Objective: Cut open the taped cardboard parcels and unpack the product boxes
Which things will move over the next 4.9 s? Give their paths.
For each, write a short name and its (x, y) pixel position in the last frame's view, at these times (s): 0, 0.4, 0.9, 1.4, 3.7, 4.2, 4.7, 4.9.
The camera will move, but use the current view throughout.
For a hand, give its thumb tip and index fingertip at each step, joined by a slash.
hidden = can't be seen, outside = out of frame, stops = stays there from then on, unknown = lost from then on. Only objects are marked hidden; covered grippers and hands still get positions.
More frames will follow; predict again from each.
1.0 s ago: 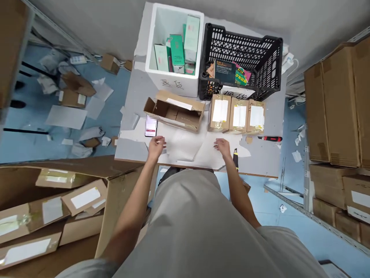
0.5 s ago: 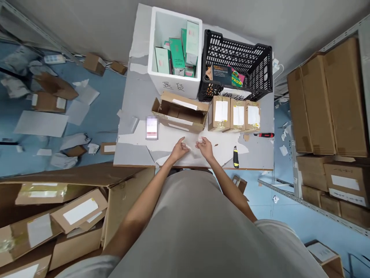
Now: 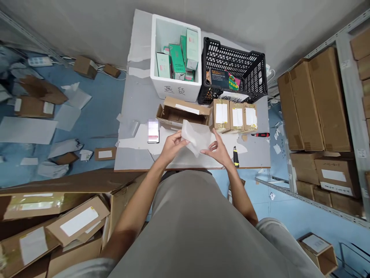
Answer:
open cardboard box: (183, 114) (183, 114) (184, 116) (185, 130) hidden (245, 221) (264, 258) (255, 242)
translucent white packing wrap: (197, 137) (195, 138) (203, 123) (190, 131) hidden (259, 237) hidden hidden
left hand: (190, 141)/(189, 139) (185, 139)/(184, 136) (180, 127)/(181, 117) (181, 146)/(188, 143) unknown
right hand: (199, 151)/(208, 129) (189, 148)/(197, 128) (207, 129)/(203, 123) (197, 137)/(189, 129) unknown

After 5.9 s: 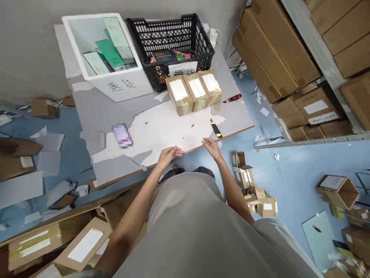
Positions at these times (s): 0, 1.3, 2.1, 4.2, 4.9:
taped cardboard parcel with white label: (210, 86) (209, 85) (213, 109) (171, 137) (172, 136)
left hand: (179, 146)/(181, 150) (184, 111)/(186, 119) (165, 125)/(167, 126) (161, 152)/(160, 149) (152, 142)/(154, 143)
right hand: (202, 142)/(202, 140) (208, 99)/(216, 93) (222, 125)/(227, 109) (188, 139)/(186, 138) (189, 128)/(189, 132)

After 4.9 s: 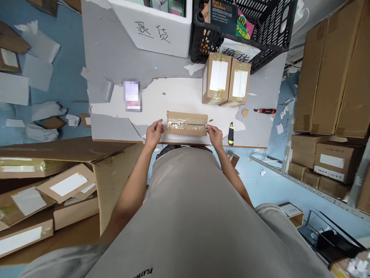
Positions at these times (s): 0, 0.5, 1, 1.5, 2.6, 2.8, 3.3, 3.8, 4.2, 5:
taped cardboard parcel with white label: (187, 124) (188, 124) (188, 124) (188, 121) (202, 132) (200, 131) (184, 122) (183, 119) (171, 116) (186, 126)
left hand: (164, 122)/(164, 121) (172, 133)/(171, 126) (167, 126)/(167, 124) (168, 131)/(167, 128) (207, 152)/(212, 142) (201, 146)/(204, 137) (166, 122)/(164, 120) (162, 122)/(160, 119) (144, 120)/(143, 117) (165, 129)/(162, 125)
right hand: (208, 125)/(205, 127) (201, 135)/(200, 133) (205, 131)/(203, 131) (204, 133)/(203, 132) (218, 130)/(217, 132) (218, 132)/(217, 134) (200, 127)/(198, 127) (192, 130)/(194, 127) (163, 138)/(160, 124) (200, 135)/(199, 133)

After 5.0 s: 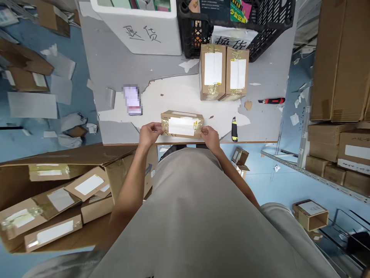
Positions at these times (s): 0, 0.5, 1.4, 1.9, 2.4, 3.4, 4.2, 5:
taped cardboard parcel with white label: (182, 125) (183, 128) (199, 111) (199, 111) (199, 111) (189, 115) (178, 120) (176, 121)
taped cardboard parcel with white label: (213, 72) (213, 72) (213, 72) (215, 74) (230, 70) stops
taped cardboard parcel with white label: (237, 74) (237, 74) (237, 74) (241, 75) (246, 74) (254, 72) stops
yellow and black utility knife: (234, 130) (234, 130) (234, 130) (234, 130) (234, 130) (213, 123) (171, 123) (183, 122)
left hand: (165, 130)/(162, 126) (169, 135)/(166, 132) (183, 103)/(175, 92) (207, 94)/(204, 85) (221, 91)/(217, 81) (174, 117)/(174, 113) (171, 125)/(173, 119) (171, 125)/(172, 119)
right hand: (200, 133)/(200, 131) (203, 133)/(203, 132) (229, 105)/(231, 102) (234, 92)/(240, 88) unknown

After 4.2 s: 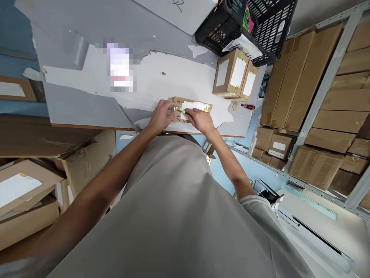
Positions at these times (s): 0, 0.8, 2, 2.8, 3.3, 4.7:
taped cardboard parcel with white label: (193, 110) (190, 111) (194, 112) (199, 109) (220, 114) (222, 113)
yellow and black utility knife: (185, 112) (199, 113) (215, 116) (217, 117) (227, 112) (210, 117)
left hand: (176, 113)/(177, 106) (176, 112)/(176, 106) (173, 110)/(170, 105) (166, 106)/(160, 102) (195, 104)/(192, 102) (203, 105)/(201, 101)
right hand: (186, 114)/(184, 110) (194, 112)/(190, 113) (212, 118)/(207, 116) (213, 109)/(209, 114) (224, 111)/(219, 107) (208, 118)/(205, 115)

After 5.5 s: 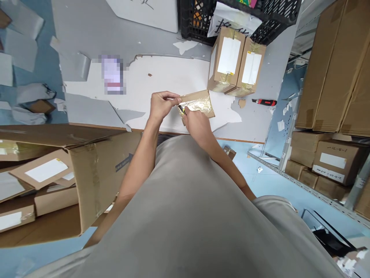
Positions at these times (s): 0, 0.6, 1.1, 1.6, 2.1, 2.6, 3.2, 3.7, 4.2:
taped cardboard parcel with white label: (197, 105) (196, 107) (196, 106) (195, 107) (197, 107) (196, 109) (195, 109) (189, 108) (190, 106)
yellow and black utility knife: (183, 110) (184, 123) (185, 111) (182, 123) (182, 114) (180, 124) (216, 113) (211, 117) (214, 116)
left hand: (181, 101)/(179, 98) (180, 101)/(179, 99) (181, 101)/(179, 99) (180, 101)/(178, 98) (180, 102)/(179, 99) (182, 101)/(179, 98) (187, 114)/(182, 97) (178, 107)/(175, 93) (206, 114)/(208, 107)
right hand: (186, 115)/(184, 112) (189, 126)/(187, 127) (188, 117)/(187, 112) (189, 126)/(185, 120) (185, 117)/(185, 112) (188, 128)/(184, 121) (207, 111)/(212, 116) (203, 112)/(206, 119) (212, 116)/(210, 109)

